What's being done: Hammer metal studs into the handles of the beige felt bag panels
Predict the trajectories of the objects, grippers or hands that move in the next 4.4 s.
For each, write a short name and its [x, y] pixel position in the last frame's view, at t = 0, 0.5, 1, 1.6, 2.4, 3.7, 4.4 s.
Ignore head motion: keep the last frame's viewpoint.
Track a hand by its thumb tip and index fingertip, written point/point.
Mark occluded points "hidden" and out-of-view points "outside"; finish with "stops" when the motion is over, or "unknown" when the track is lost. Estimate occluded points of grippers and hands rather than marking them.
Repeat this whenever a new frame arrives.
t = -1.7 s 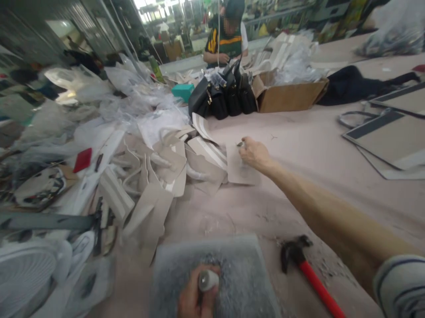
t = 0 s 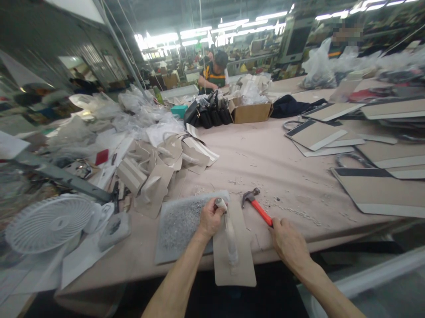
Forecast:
red-handled claw hammer: [268, 220] [275, 190] [291, 173] [263, 216] [270, 221] [271, 193] [250, 217]
right hand: [274, 228]/[274, 229] [272, 209]/[273, 221] [271, 200]/[270, 208] [256, 226]/[248, 214] [232, 234]/[232, 225] [275, 208]/[274, 216] [263, 219]/[267, 228]

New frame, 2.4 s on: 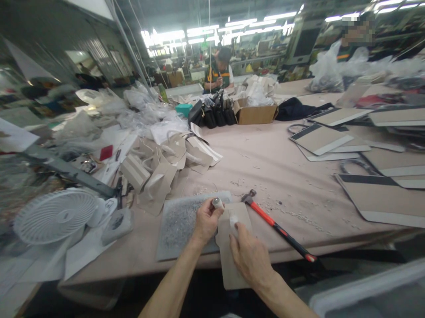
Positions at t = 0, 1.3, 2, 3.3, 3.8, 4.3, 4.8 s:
red-handled claw hammer: [272, 224] [275, 197] [253, 220] hidden [225, 216] hidden hidden
metal stud punch: [216, 204] [226, 208] [225, 211] hidden hidden [174, 199] [134, 141]
left hand: [223, 207]/[222, 203] [227, 215]/[230, 210] [227, 215]/[231, 209] unknown
right hand: [234, 235]/[234, 227] [278, 212]/[276, 219] [267, 222]/[270, 231] unknown

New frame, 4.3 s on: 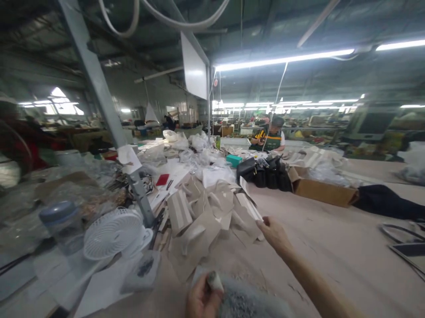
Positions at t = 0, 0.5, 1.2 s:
metal stud punch: [214, 281] [190, 181] [211, 197]
pile of beige felt panels: [212, 219] [215, 218] [220, 232]
left hand: [218, 283]/[218, 279] [192, 184]/[192, 182] [214, 198]/[215, 195]
right hand: [259, 219]/[260, 219] [244, 194]/[252, 191] [242, 216]/[241, 207]

